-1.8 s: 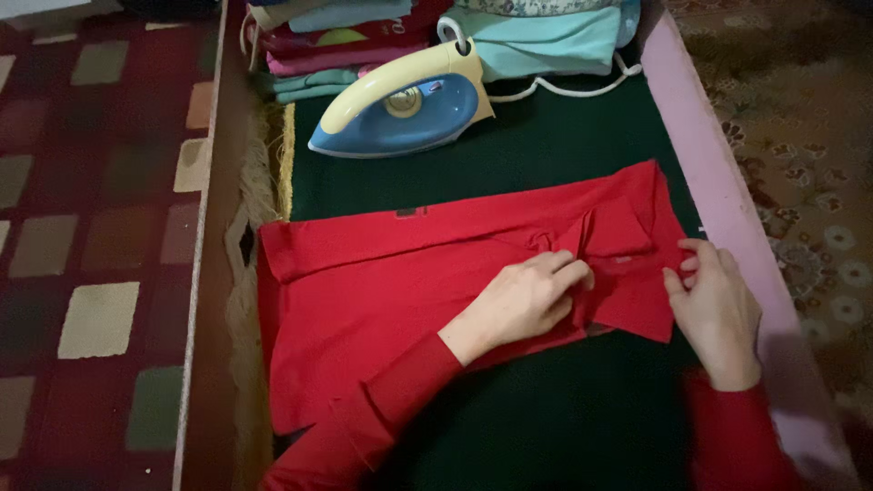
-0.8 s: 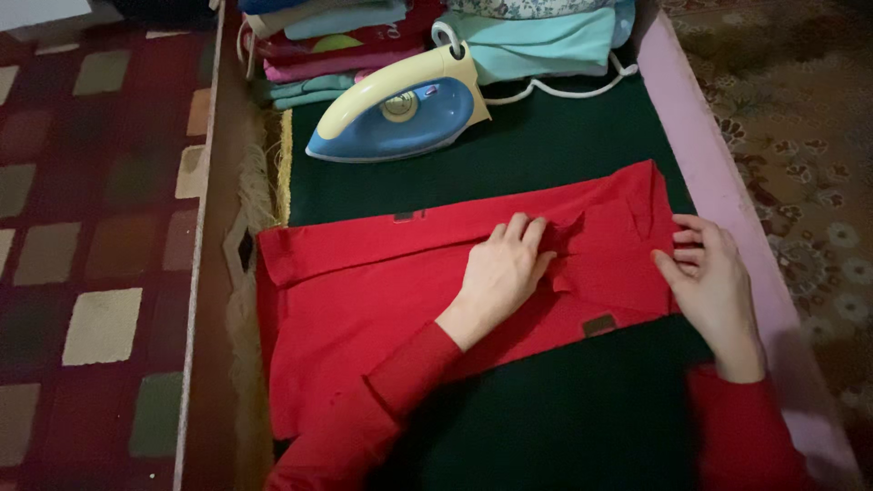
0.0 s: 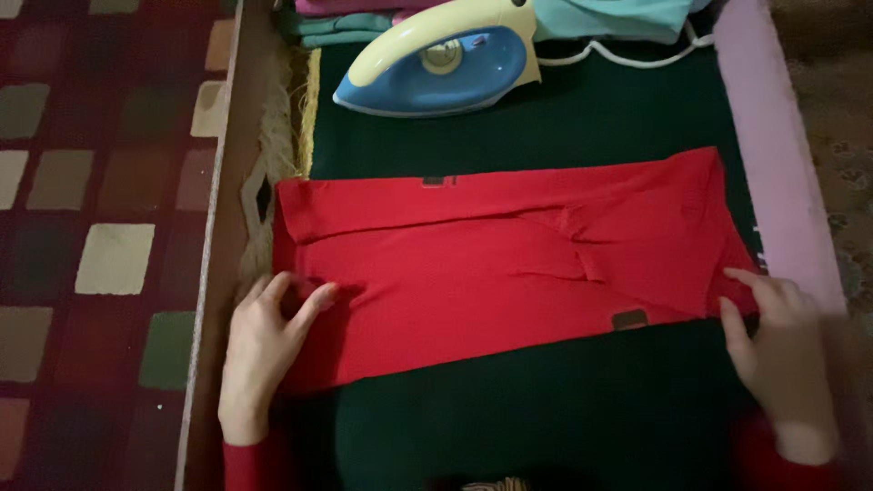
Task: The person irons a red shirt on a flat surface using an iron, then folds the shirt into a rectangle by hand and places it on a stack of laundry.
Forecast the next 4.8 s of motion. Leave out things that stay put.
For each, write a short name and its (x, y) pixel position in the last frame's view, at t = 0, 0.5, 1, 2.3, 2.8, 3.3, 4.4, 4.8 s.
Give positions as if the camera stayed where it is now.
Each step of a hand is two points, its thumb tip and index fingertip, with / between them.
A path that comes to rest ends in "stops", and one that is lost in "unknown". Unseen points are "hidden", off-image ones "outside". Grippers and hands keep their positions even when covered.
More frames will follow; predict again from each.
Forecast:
left hand: (333, 292)/(304, 290) (319, 321)/(301, 327) (295, 320)/(277, 305) (366, 244)/(326, 203) (292, 187)/(263, 170) (285, 176)/(257, 153) (312, 306)/(280, 277) (559, 345)/(566, 301)
right hand: (727, 298)/(736, 277) (734, 308)/(758, 314) (776, 297)/(784, 306) (727, 211)/(747, 187) (693, 147)/(703, 162) (716, 150)/(715, 150) (710, 265)/(748, 226) (730, 180)/(758, 151)

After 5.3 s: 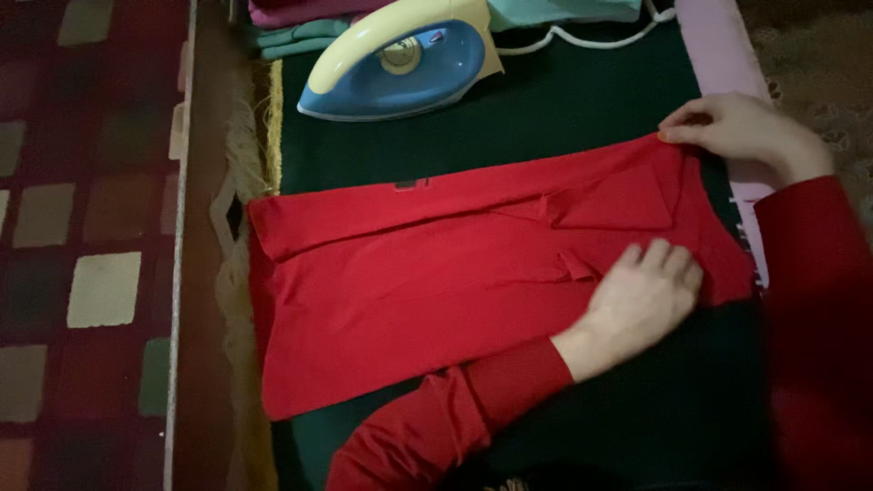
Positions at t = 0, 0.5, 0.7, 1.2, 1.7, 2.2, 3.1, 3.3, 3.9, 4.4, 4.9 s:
red shirt: (484, 266) (485, 262) (485, 263) (517, 257) (600, 272) (432, 296) (418, 265) (472, 243) (515, 260) (511, 241) (511, 235)
left hand: (677, 295)/(686, 273) (701, 254)/(718, 235) (721, 294)/(725, 274) (782, 290)/(776, 273) (829, 397)/outside (360, 349)/(346, 339) (283, 270)/(201, 214) (318, 169)/(260, 90) (440, 164)/(423, 167) (438, 138)/(424, 141) (437, 129)/(422, 114)
right hand: (667, 137)/(672, 127) (666, 139)/(670, 130) (663, 142)/(668, 134) (705, 128)/(703, 132) (774, 100)/(763, 117) (409, 166)/(384, 159) (471, 217)/(458, 174) (581, 251)/(565, 188) (579, 161)/(589, 162) (569, 132)/(576, 126) (571, 122)/(569, 112)

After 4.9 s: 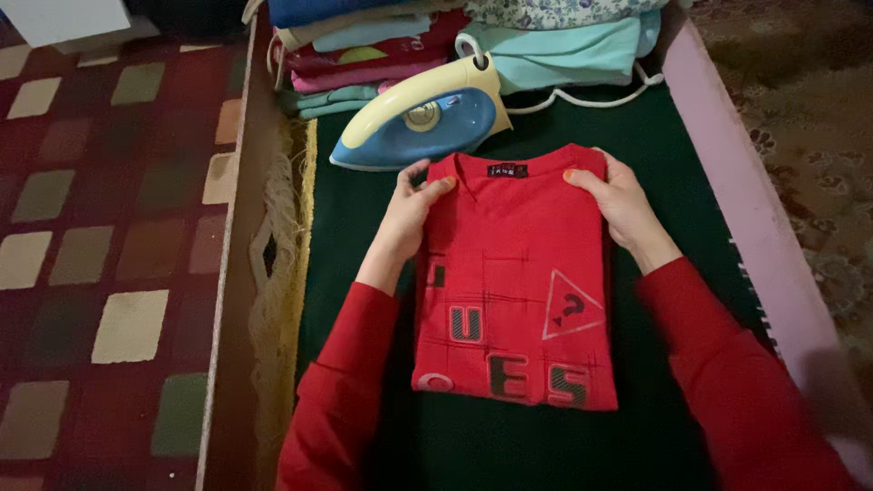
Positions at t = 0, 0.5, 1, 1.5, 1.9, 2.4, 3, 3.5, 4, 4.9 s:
red shirt: (516, 273) (514, 278) (523, 265) (522, 257) (513, 266) (512, 273) (513, 270) (503, 266) (507, 269) (533, 265)
left hand: (447, 177)/(433, 164) (430, 171)/(441, 174) (430, 125)/(429, 144) (451, 121)/(430, 124) (424, 165)/(411, 154) (419, 226)/(416, 239) (435, 232)/(430, 246) (420, 235)/(405, 240) (425, 241)/(410, 239) (439, 296)/(452, 254)
right hand: (568, 171)/(566, 163) (591, 156)/(571, 166) (612, 127)/(615, 154) (591, 133)/(591, 144) (605, 162)/(622, 150) (589, 255)/(595, 253) (590, 248)/(592, 241) (573, 248)/(577, 241) (587, 253)/(606, 258) (637, 289)/(646, 297)

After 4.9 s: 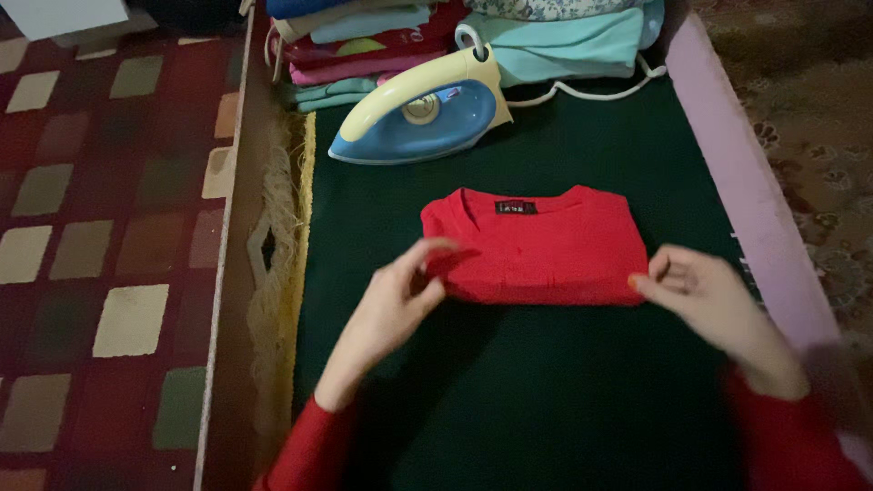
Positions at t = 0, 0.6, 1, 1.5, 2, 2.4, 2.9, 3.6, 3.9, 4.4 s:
red shirt: (535, 250) (530, 273) (530, 266) (532, 259) (523, 257) (524, 260) (531, 259) stops
left hand: (440, 281)/(452, 239) (448, 268)/(434, 263) (440, 241)/(429, 242) (451, 228)/(419, 194) (525, 251)/(491, 198) (523, 252)/(503, 201) (410, 269)/(412, 268) (441, 262)/(433, 269) (435, 258)/(433, 265) (442, 237)/(445, 241)
right hand: (640, 274)/(649, 281) (616, 266)/(620, 268) (613, 244)/(615, 247) (608, 228)/(629, 204) (534, 252)/(556, 204) (530, 256)/(554, 208) (648, 247)/(642, 234) (616, 250)/(613, 249) (619, 249)/(617, 250) (618, 238)/(606, 234)

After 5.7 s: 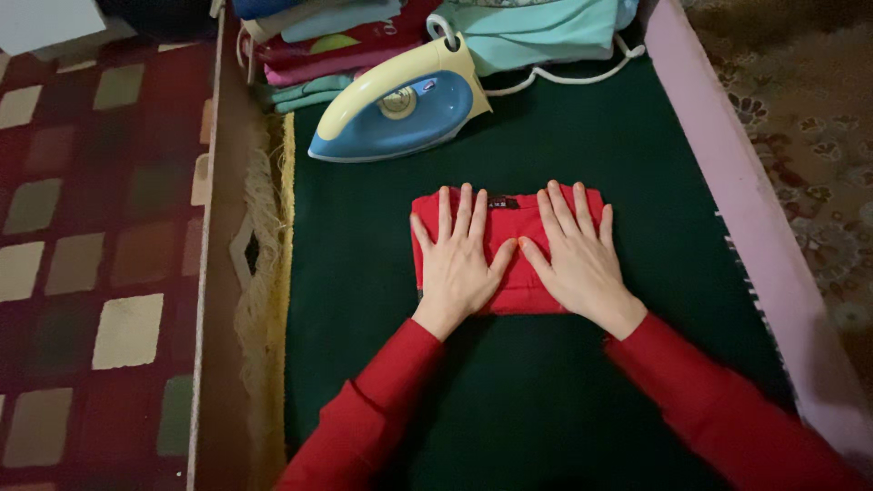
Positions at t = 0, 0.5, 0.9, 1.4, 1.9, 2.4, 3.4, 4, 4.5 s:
red shirt: (510, 252) (512, 251) (516, 251) (517, 254) (527, 238) (553, 224) outside outside outside
left hand: (514, 243)/(480, 191) (514, 245)/(484, 194) (509, 240)/(478, 189) (441, 224)/(424, 227) (440, 216)/(465, 214) (398, 203)/(467, 208) (450, 222)/(476, 232) (454, 228)/(480, 234) (460, 230)/(486, 238)
right hand: (525, 244)/(546, 194) (523, 247)/(545, 196) (553, 234)/(574, 184) (613, 241)/(594, 258) (634, 224)/(572, 217) (641, 200)/(590, 188) outside outside outside

